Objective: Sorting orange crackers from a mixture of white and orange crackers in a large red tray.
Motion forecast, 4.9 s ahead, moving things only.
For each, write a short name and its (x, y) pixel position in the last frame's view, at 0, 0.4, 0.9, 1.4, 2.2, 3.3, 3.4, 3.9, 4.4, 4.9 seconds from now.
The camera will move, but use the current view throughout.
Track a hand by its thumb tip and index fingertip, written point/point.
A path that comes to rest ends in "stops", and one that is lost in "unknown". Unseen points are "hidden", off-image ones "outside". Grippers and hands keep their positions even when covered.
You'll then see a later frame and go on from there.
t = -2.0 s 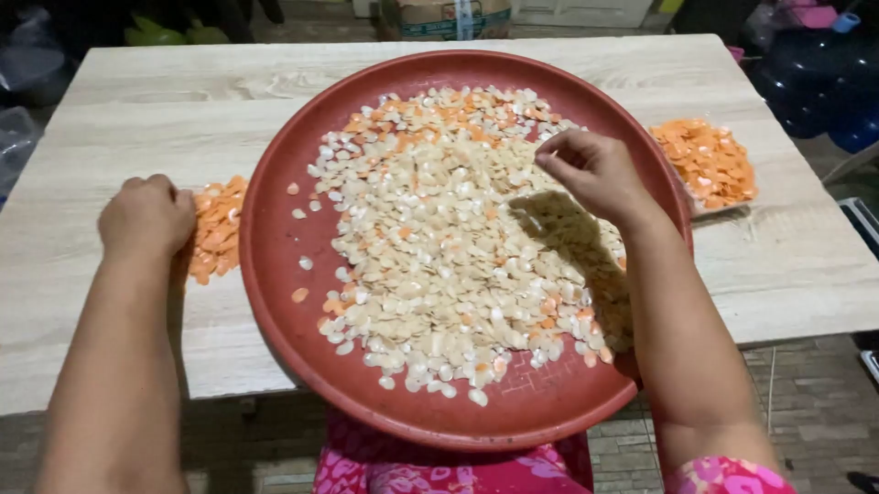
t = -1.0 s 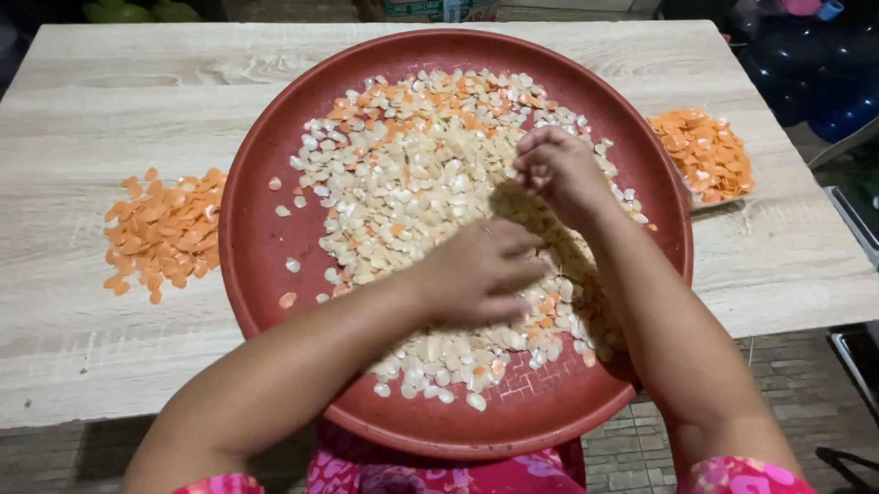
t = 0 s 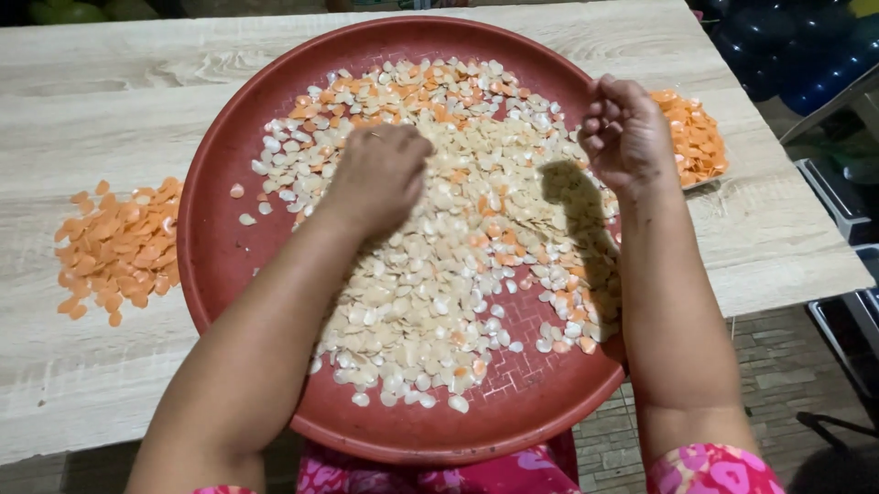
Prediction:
heap of mixed white and orange crackers: (439, 226) (439, 224) (424, 222) (421, 226) (422, 216) (431, 222) stops
left hand: (425, 167)/(435, 154) (593, 341)/(605, 301) (489, 209)/(496, 189) (410, 184)/(393, 145) (484, 315)/(493, 269) (406, 243)/(419, 208) (412, 267)/(425, 236) (386, 239)/(399, 238) (395, 223)/(398, 222) (375, 159)/(373, 158)
right hand: (600, 84)/(602, 94) (610, 83)/(610, 90) (587, 87)/(581, 92) (530, 126)/(527, 131) (499, 171)/(499, 156) (470, 201)/(462, 179) (471, 198)/(466, 180) (476, 201)/(476, 193) (515, 153)/(512, 151) (479, 201)/(480, 191)

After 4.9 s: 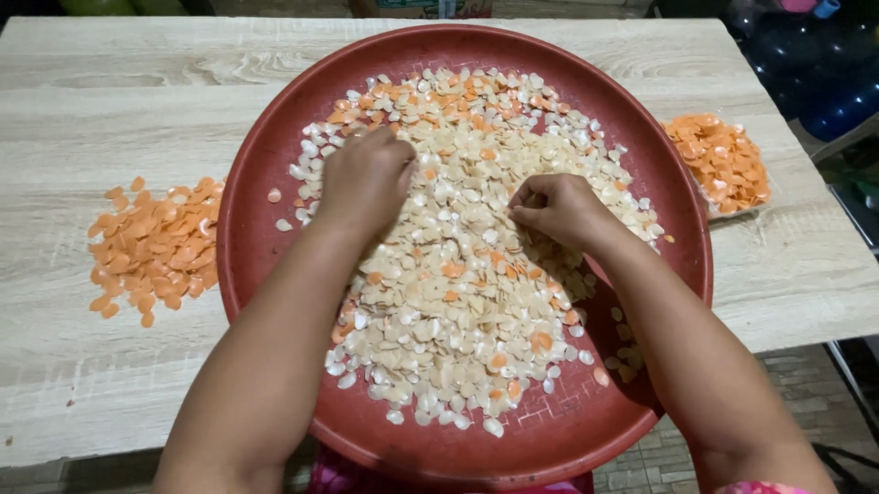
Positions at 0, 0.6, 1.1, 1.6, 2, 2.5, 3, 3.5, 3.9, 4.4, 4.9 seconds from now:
handful of orange crackers: hidden hidden hidden (435, 171) (417, 168) hidden hidden hidden hidden hidden hidden
left hand: (411, 172)/(408, 170) (425, 189)/(432, 178) (428, 192)/(424, 185) (431, 193)/(435, 185) (414, 158)/(422, 158) (480, 173)/(494, 197) (453, 283)/(444, 271) (459, 234)/(452, 232) (424, 229)/(430, 214) (455, 266)/(454, 257) (452, 222)/(459, 233)
right hand: (513, 219)/(514, 209) (493, 174)/(482, 155) (496, 174)/(490, 163) (519, 161)/(518, 153) (519, 171)/(518, 161) (510, 175)/(509, 175) (500, 254)/(499, 257) (469, 273)/(461, 267) (461, 272)/(454, 263) (503, 200)/(502, 200) (480, 208)/(473, 194)

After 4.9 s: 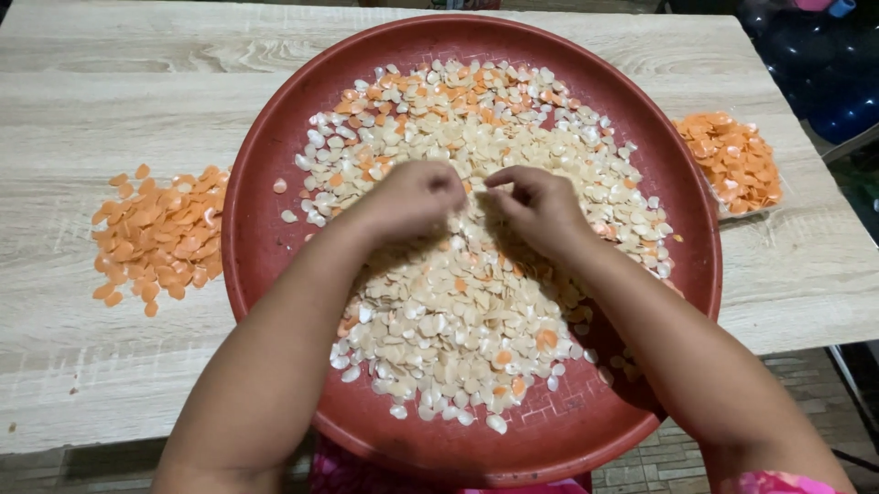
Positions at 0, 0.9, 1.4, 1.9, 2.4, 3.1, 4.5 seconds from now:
left hand: (460, 216)/(467, 227) (460, 253)/(459, 249) (439, 209)/(431, 212) (429, 249)/(434, 244) (446, 241)/(443, 241) (447, 172)/(471, 175) (460, 219)/(466, 212)
right hand: (488, 202)/(481, 188) (470, 201)/(470, 197) (542, 157)/(527, 158) (466, 264)/(458, 249) (469, 262)/(463, 251) (580, 147)/(568, 155) (505, 260)/(502, 248)

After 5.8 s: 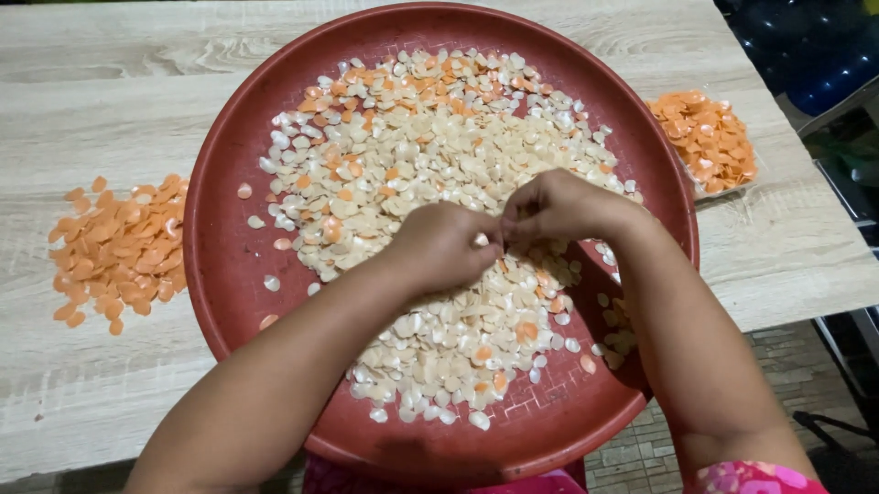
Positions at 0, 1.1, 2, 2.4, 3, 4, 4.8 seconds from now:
left hand: (498, 263)/(500, 262) (454, 169)/(462, 189) (436, 281)/(429, 278) (440, 282)/(428, 280) (414, 151)/(412, 158) (416, 141)/(427, 156) (432, 191)/(433, 187)
right hand: (509, 245)/(512, 248) (529, 198)/(529, 186) (505, 215)/(491, 219) (471, 291)/(469, 282) (538, 179)/(527, 172) (505, 229)/(522, 236) (498, 190)/(489, 166)

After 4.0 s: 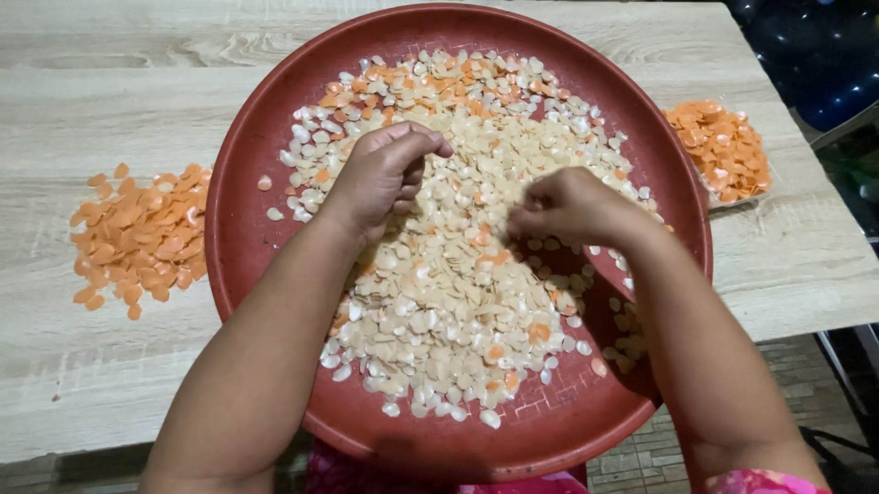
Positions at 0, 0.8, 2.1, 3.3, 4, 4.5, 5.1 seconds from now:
handful of orange crackers: hidden hidden hidden (453, 153) (440, 195) hidden hidden
left hand: (438, 139)/(448, 154) (450, 189)/(450, 185) (468, 183)/(470, 179) (455, 148)/(451, 154) (449, 157)/(456, 164) (455, 202)/(451, 204) (467, 210)/(469, 207)
right hand: (519, 231)/(536, 238) (514, 191)/(505, 168) (526, 153)/(524, 150) (511, 163)/(508, 159) (483, 178)/(488, 166) (461, 250)/(458, 242) (537, 155)/(527, 161)

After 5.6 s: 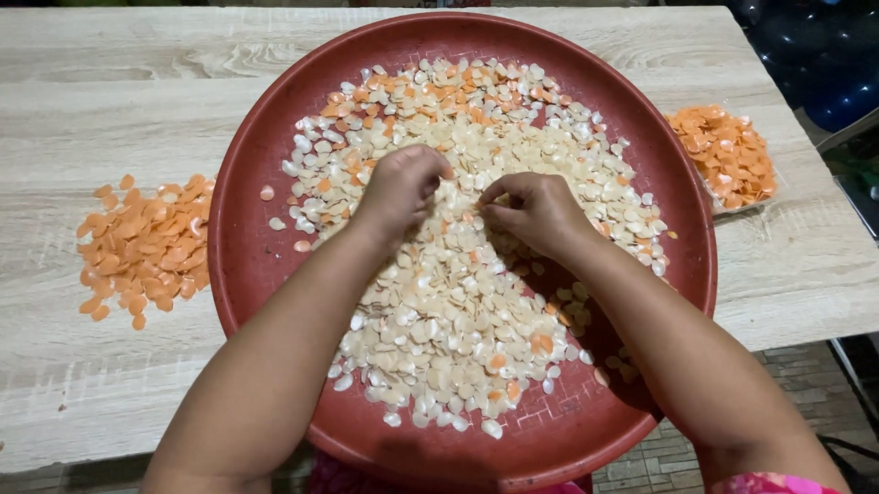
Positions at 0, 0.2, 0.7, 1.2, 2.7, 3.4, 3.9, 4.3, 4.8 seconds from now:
handful of orange crackers: (446, 176) (410, 185) hidden hidden hidden hidden hidden (494, 271) hidden
left hand: (441, 167)/(443, 175) (423, 146)/(434, 163) (471, 227)/(471, 224) (476, 219)/(474, 218) (532, 280)/(522, 281) (519, 328)/(528, 329) (493, 361)/(495, 360) (523, 269)/(528, 266) (539, 269)/(544, 282)
right hand: (481, 218)/(477, 206) (480, 221)/(472, 205) (493, 207)/(499, 196) (517, 244)/(511, 250) (543, 300)/(536, 284) (591, 282)/(583, 280) (545, 355)/(547, 343) (662, 283)/(661, 287) (566, 327)/(565, 314)

